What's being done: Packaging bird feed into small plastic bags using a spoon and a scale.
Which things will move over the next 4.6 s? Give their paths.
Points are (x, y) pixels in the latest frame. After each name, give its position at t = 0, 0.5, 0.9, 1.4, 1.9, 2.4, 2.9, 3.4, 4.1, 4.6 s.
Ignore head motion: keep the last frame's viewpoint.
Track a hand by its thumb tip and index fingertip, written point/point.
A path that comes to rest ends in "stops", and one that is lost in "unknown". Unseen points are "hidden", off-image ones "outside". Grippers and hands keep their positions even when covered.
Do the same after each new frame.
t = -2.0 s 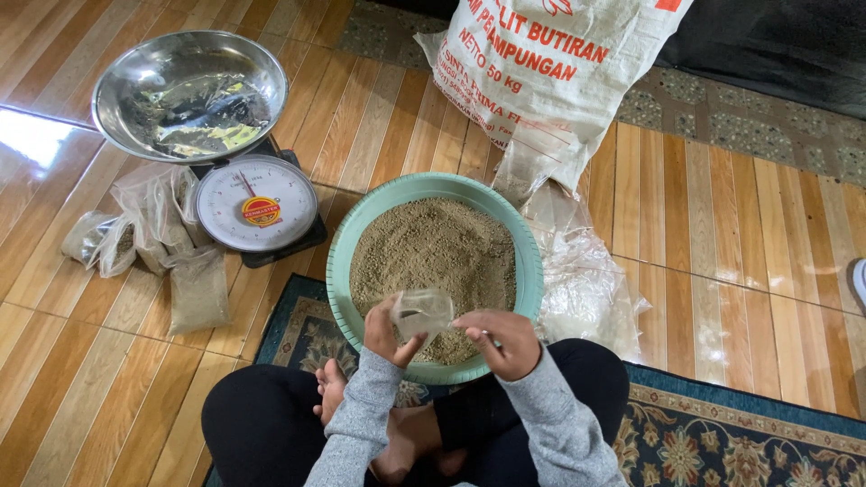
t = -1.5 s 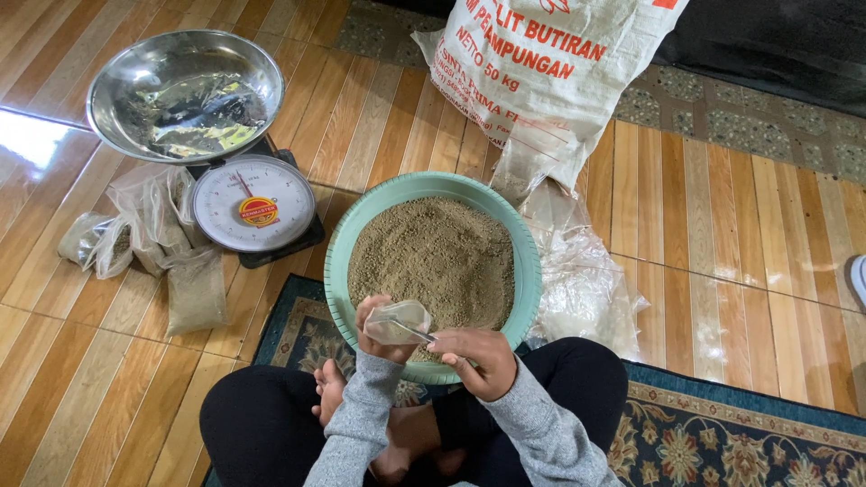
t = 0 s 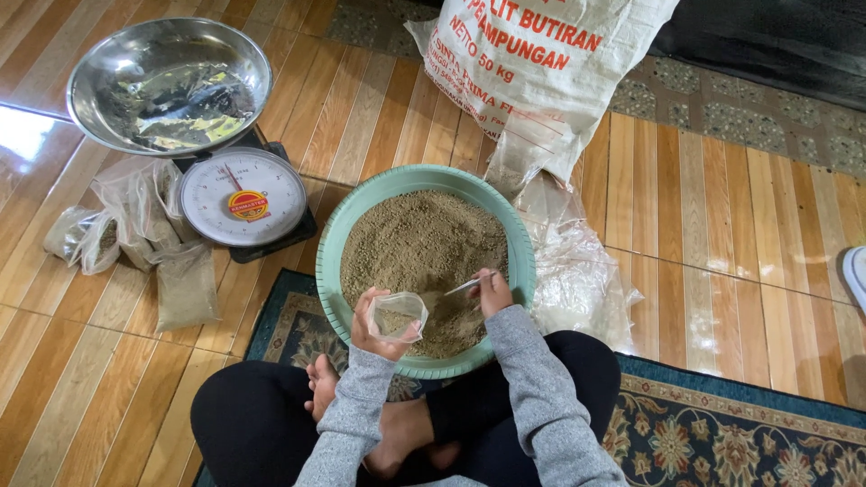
metal spoon: (460, 287) (460, 279) (466, 282) (477, 284) (455, 299) (459, 298) (463, 256) (465, 271) (464, 282) (474, 279)
right hand: (485, 269)/(474, 278) (502, 264)/(485, 271) (508, 264)/(493, 273) (524, 271)/(508, 276) (514, 290)/(490, 294) (508, 297)/(486, 293) (505, 241)/(496, 249) (491, 247)/(499, 252) (493, 246)/(483, 260) (502, 240)/(495, 254)

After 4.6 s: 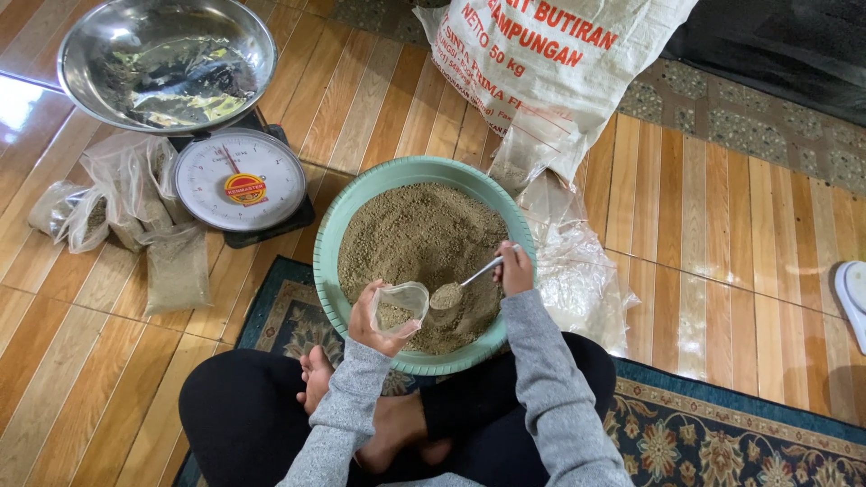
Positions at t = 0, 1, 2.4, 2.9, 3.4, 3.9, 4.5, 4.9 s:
metal spoon: (474, 277) (437, 285) (462, 274) (468, 264) (483, 271) (446, 278) (484, 251) (465, 264)
right hand: (504, 240)/(497, 254) (482, 289)/(465, 288) (494, 252)/(480, 264) (511, 245)/(494, 255) (547, 263)/(527, 272) (502, 284)/(484, 285) (541, 255)/(523, 256) (506, 255)/(493, 261)

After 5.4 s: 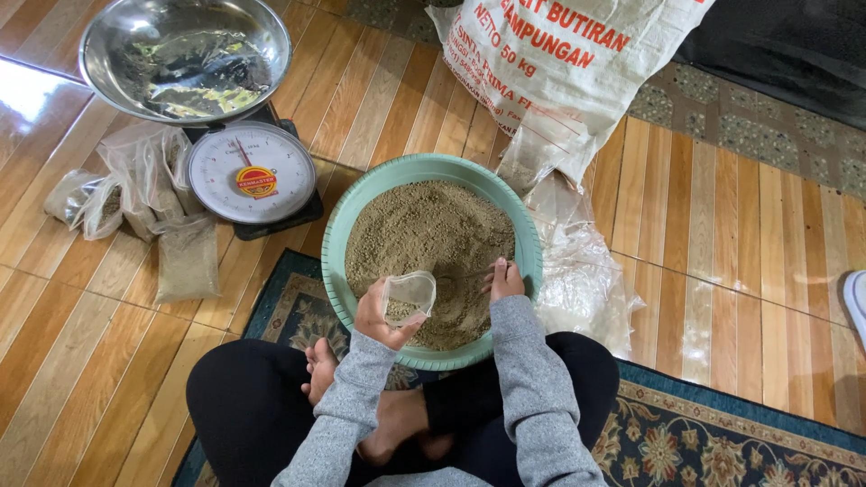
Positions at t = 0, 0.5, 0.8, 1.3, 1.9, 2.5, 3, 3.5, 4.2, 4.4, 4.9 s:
metal spoon: (474, 275) (465, 281) (467, 271) (475, 273) (486, 276) (494, 252) (480, 252) (470, 273) (481, 276) (495, 268) (465, 272)
right hand: (505, 259)/(491, 268) (498, 263)/(484, 270) (510, 257)/(494, 263) (520, 258)/(502, 265) (555, 270)/(530, 278) (564, 267)/(538, 263) (518, 247)/(506, 250) (499, 250)/(490, 262) (520, 248)/(509, 257) (548, 244)/(534, 252) (523, 250)/(503, 257)

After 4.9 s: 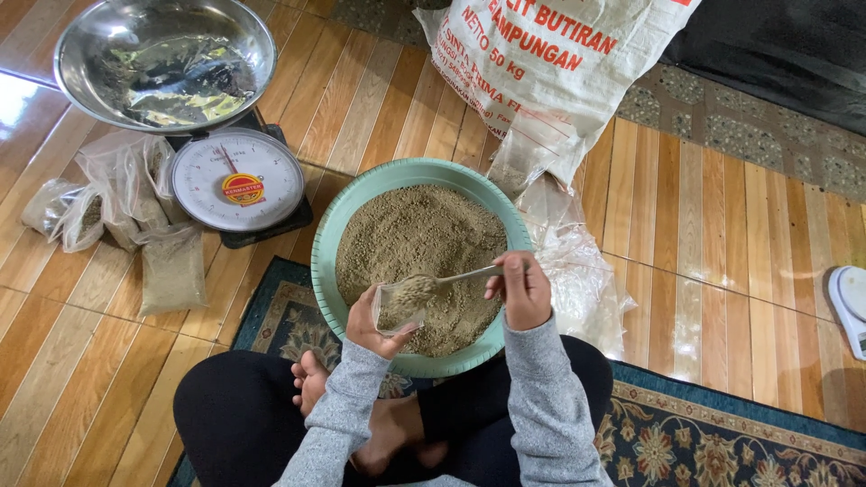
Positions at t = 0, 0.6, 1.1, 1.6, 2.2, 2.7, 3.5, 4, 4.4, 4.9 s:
metal spoon: (457, 277) (469, 256) (467, 267) (461, 282) (458, 278) (464, 270) (445, 298) (462, 269) (458, 285) (457, 280)
right hand: (515, 254)/(495, 261) (539, 245)/(519, 252) (499, 256)/(488, 263) (490, 262)/(481, 274) (498, 258)/(483, 265) (510, 261)/(497, 266) (502, 303)/(485, 299) (494, 260)/(482, 264) (487, 261)/(476, 274) (499, 257)/(484, 268)

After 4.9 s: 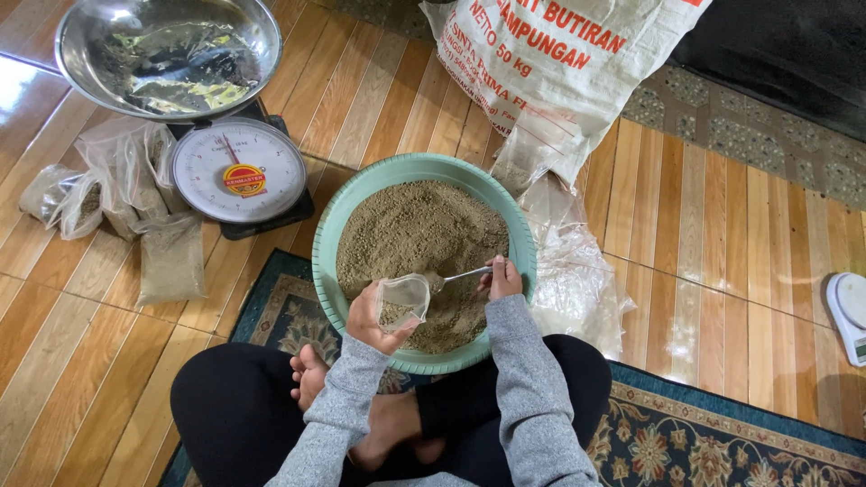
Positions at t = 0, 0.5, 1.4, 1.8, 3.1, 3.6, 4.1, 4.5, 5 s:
metal spoon: (459, 276) (473, 274) (470, 262) (466, 258) (464, 272) (466, 272) (471, 267) (476, 271) (480, 251)
right hand: (502, 255)/(486, 265) (522, 261)/(508, 267) (539, 263)/(518, 263) (502, 249)/(491, 254) (506, 251)/(492, 261) (509, 251)/(495, 261) (516, 252)/(503, 260) (541, 262)/(520, 270) (547, 251)/(523, 251)

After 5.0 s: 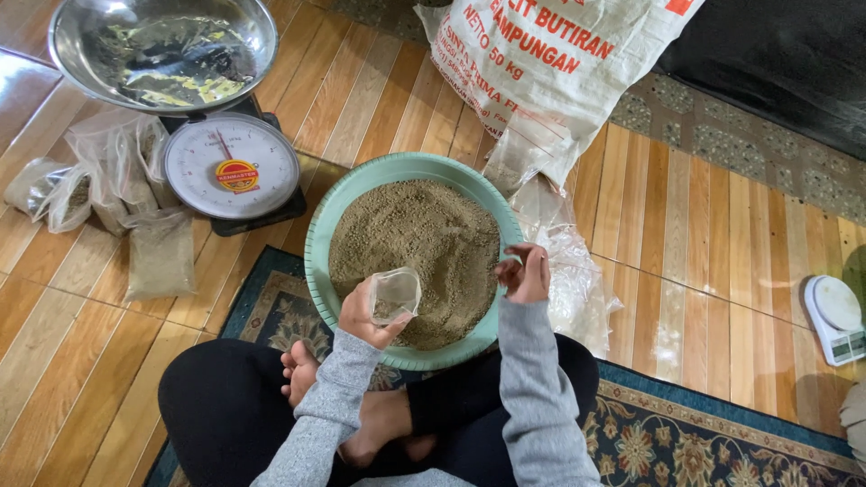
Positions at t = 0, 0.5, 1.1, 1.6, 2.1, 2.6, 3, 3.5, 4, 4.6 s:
metal spoon: (476, 248) (465, 253) (453, 279) (456, 275) (458, 270) (460, 266) (475, 268) (443, 276) (459, 247) (462, 261)
right hand: (543, 248)/(519, 248) (501, 243)/(488, 249) (478, 253)/(469, 267) (491, 247)/(477, 260) (498, 245)/(485, 256) (505, 247)/(492, 255) (540, 254)/(521, 262) (514, 289)/(494, 287) (516, 256)/(503, 257) (501, 255)/(488, 260)

